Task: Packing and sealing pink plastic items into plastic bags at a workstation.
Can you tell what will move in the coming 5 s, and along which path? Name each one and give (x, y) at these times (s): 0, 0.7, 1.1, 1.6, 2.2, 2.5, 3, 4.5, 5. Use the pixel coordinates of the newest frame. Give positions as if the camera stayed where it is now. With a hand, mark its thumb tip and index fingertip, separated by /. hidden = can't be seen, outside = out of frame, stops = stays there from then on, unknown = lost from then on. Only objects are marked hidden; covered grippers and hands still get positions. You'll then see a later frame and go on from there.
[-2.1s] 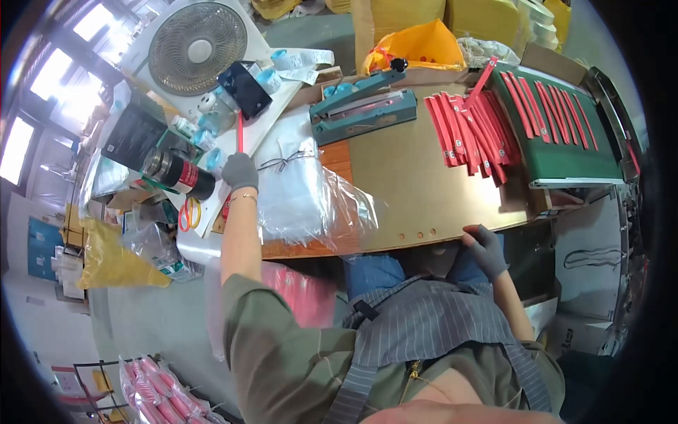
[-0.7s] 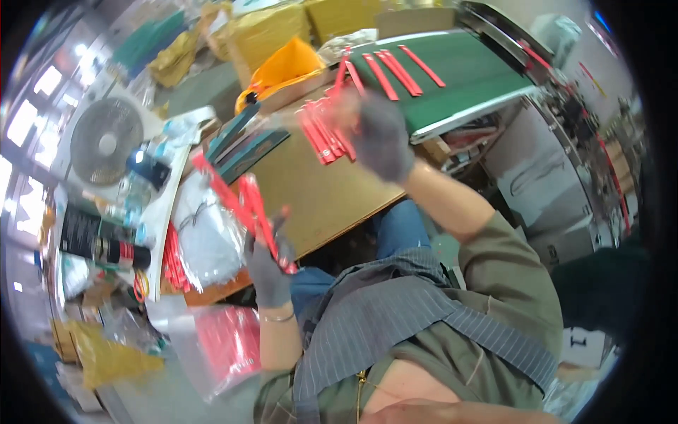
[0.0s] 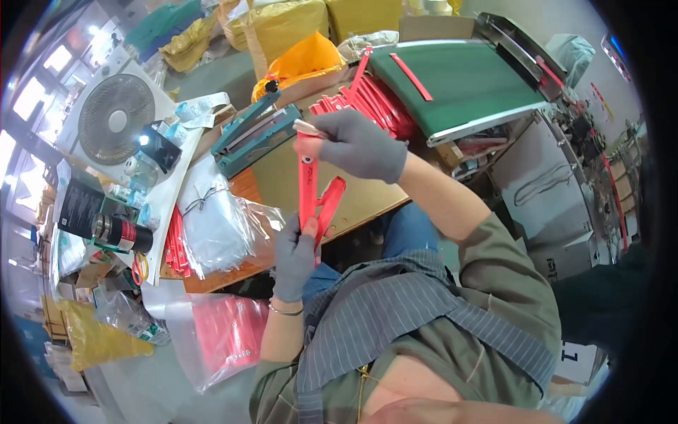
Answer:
few red chopstick sleeves: (314, 199) (356, 197) (339, 170) (370, 178) hidden hidden hidden hidden hidden
bare wooden chopsticks: (309, 129) (383, 109) (529, 81) hidden hidden hidden hidden hidden hidden
bundle of red chopstick packets: (366, 104) (366, 104) (366, 104) (366, 104) (366, 104) (359, 129) (359, 127) (341, 256) (336, 255)
left hand: (306, 217)/(317, 221) (340, 203)/(346, 224) (328, 176)/(343, 179) (364, 182)/(370, 190) (312, 87)/(315, 94) (303, 185)/(308, 187) (321, 140)/(317, 143) (266, 241)/(261, 244) (235, 215)/(243, 210)
right hand: (300, 145)/(323, 153) (405, 69)/(393, 78) (533, 88)/(535, 90) (584, 218)/(595, 220) (497, 123)/(500, 112) (348, 78)/(374, 76) (373, 93)/(395, 91) (302, 204)/(296, 210) (303, 205)/(285, 194)

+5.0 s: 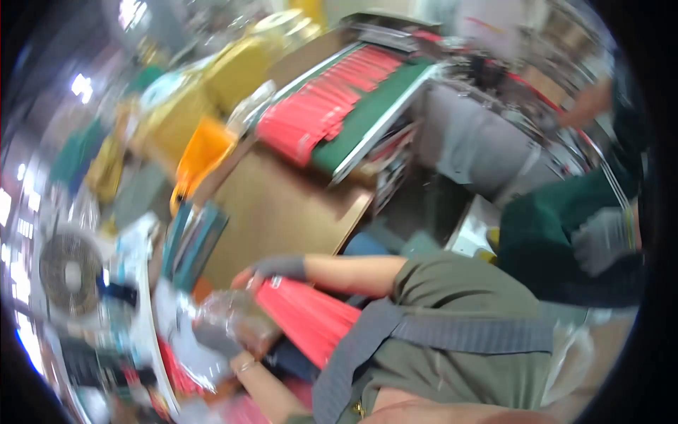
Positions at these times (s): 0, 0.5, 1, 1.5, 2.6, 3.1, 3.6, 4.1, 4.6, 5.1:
bundle of red chopstick packets: (309, 316) (303, 305) (247, 231) (231, 246) (222, 268) (222, 267) (220, 294) stops
clear plastic bag: (235, 316) (289, 296) (247, 231) (231, 244) (221, 268) (222, 267) (220, 294) stops
clear plastic bag: hidden hidden hidden hidden hidden hidden (203, 335) (245, 309) (257, 296) (229, 286)
left hand: (206, 323)/(210, 314) (281, 317)/(283, 323) (210, 256)/(217, 267) (189, 242)/(194, 235) (209, 259)/(209, 257) (210, 263)/(208, 261) (194, 328)/(184, 329) (225, 300)/(240, 304) (220, 312)/(216, 286) (249, 251)/(240, 255)
right hand: (254, 291)/(236, 287) (316, 307)/(311, 322) (246, 200)/(243, 195) (242, 184)/(243, 178) (195, 202)/(198, 201) (192, 205)/(195, 192) (309, 271)/(298, 252) (260, 290)/(252, 278) (266, 256)/(264, 245) (341, 87)/(362, 79)

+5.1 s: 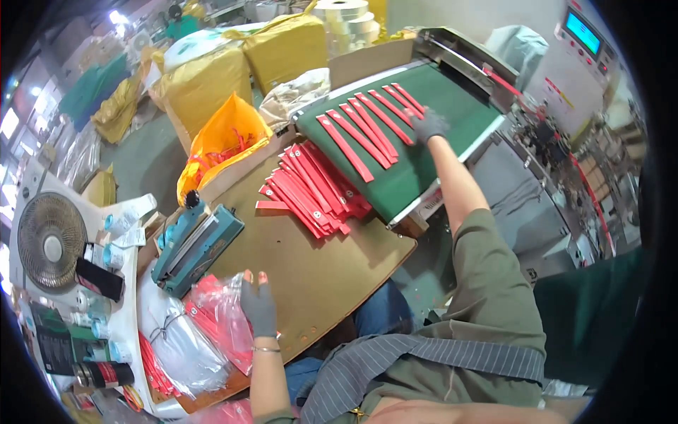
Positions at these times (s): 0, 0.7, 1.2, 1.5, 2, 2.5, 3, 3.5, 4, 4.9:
bundle of red chopstick packets: (312, 191) (302, 196) (275, 231) (268, 248) (322, 352) (323, 359) (319, 348) (293, 266) (289, 286) (242, 300)
clear plastic bag: (231, 307) (259, 237) (238, 249) (211, 258) (233, 288) (258, 319) (313, 341) (287, 260) (284, 282) (238, 294)
left hand: (261, 276)/(248, 272) (289, 194)/(282, 200) (276, 223)/(268, 212) (291, 281)/(255, 240) (284, 338)/(308, 308) (267, 344)/(264, 334) (289, 334)/(281, 339) (213, 254)/(218, 254) (217, 273)/(225, 272) (225, 290)/(224, 281)
right hand: (407, 112)/(429, 108) (297, 172)/(326, 158) (278, 221)/(274, 223) (282, 272)/(264, 216) (262, 317)/(246, 287) (269, 299)/(251, 299) (311, 316)/(313, 304) (288, 217)/(285, 202) (297, 232)/(298, 220) (177, 194)/(188, 180)

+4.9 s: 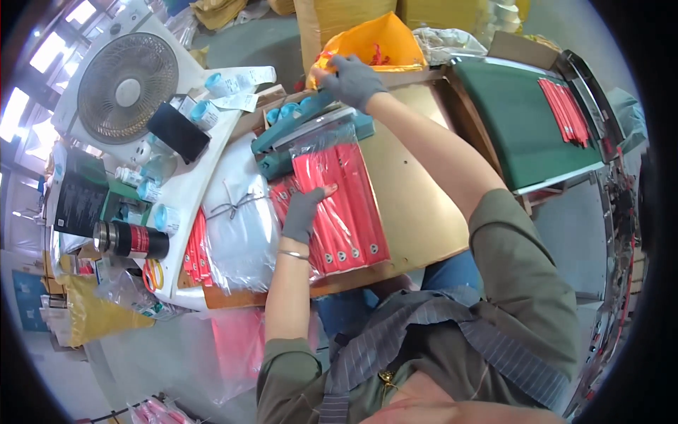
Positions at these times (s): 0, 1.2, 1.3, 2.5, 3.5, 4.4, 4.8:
bundle of red chopstick packets: (286, 201) (330, 260) (328, 270) hidden hidden hidden hidden
clear plastic bag: (286, 201) (330, 260) (328, 270) hidden hidden hidden hidden
bundle of red chopstick packets: (341, 207) (330, 246) (332, 255) hidden hidden hidden hidden
clear plastic bag: (339, 199) (330, 246) (332, 255) hidden hidden hidden hidden
bundle of red chopstick packets: hidden hidden hidden (479, 151) (479, 151) (423, 136) (414, 150)
clear plastic bag: hidden hidden hidden hidden (397, 250) (339, 156) (339, 165)
large clear bag of red packs: (235, 348) (235, 348) (235, 348) (252, 341) hidden (166, 351) (166, 351)
left hand: (329, 189)/(328, 181) (302, 239)/(301, 225) (306, 247)/(303, 232) (262, 339)/(260, 334) (365, 245)/(381, 240) (391, 154)/(370, 147) (397, 162)/(373, 152)
right hand: (323, 74)/(337, 66) (334, 246)/(328, 228) (343, 256)/(331, 239) (279, 330)/(264, 314) (420, 225)/(428, 223) (427, 119)/(439, 113) (450, 207)/(454, 192)

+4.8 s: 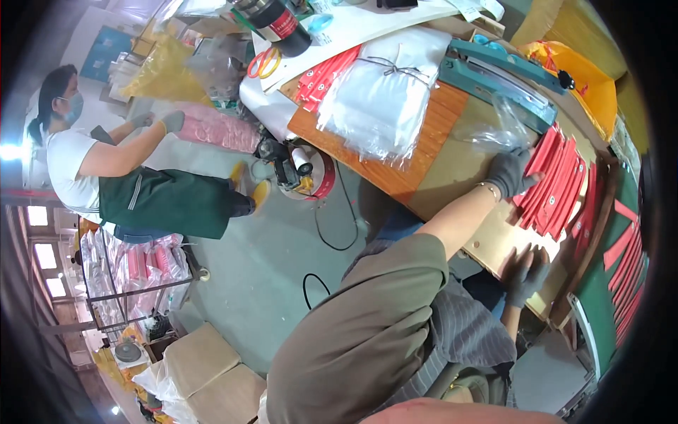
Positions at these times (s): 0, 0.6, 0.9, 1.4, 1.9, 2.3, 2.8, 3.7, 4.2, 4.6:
bundle of red chopstick packets: (553, 185) (553, 185) (553, 185) (553, 185) (553, 185) (553, 185) (552, 193) (537, 183) (535, 180) (533, 191)
clear plastic bag: (500, 129) (470, 140) (467, 142) (447, 134) (498, 137) (510, 141) (509, 146) (515, 151) (522, 126) (534, 144)
left hand: (540, 176)/(530, 150) (513, 180)/(505, 159) (506, 181)/(499, 161) (480, 160)/(482, 149) (523, 181)/(520, 158) (532, 187)/(533, 162) (544, 181)/(535, 165) (552, 192)/(550, 169) (523, 194)/(537, 165) (522, 215)/(538, 180)

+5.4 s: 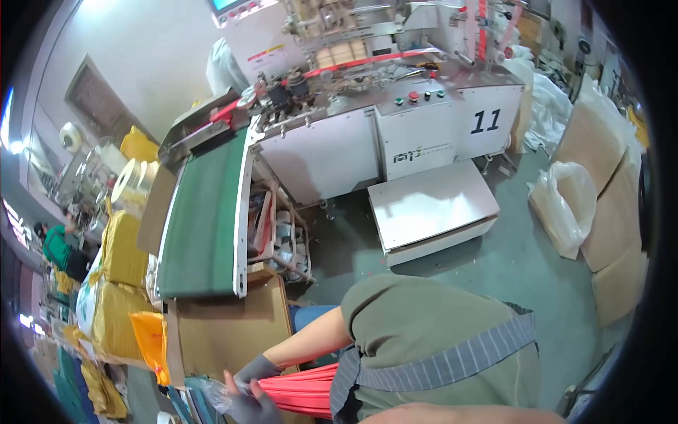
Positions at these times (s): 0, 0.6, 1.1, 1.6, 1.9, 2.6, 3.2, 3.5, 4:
bundle of red chopstick packets: (302, 390) (296, 373) (218, 376) (227, 397) outside (246, 414) (249, 415) outside outside
clear plastic bag: (217, 394) (284, 374) (217, 378) (223, 403) outside (239, 416) (246, 415) outside outside
teal heat sealer: (193, 405) (193, 405) (193, 405) (193, 405) (193, 405) outside (211, 423) (207, 419) (207, 419)
left hand: (236, 401)/(222, 385) (256, 377)/(253, 381) (197, 409)/(209, 413) (199, 420)/(200, 414) outside/(186, 420) (227, 421)/(226, 418) (234, 423)/(234, 421) outside outside
right hand: (232, 394)/(229, 400) (267, 371)/(261, 362) (190, 362)/(188, 358) (191, 361)/(193, 357) (199, 411)/(191, 398) (161, 409)/(159, 400) (182, 393)/(181, 387) (248, 396)/(224, 378) (291, 381)/(278, 374)

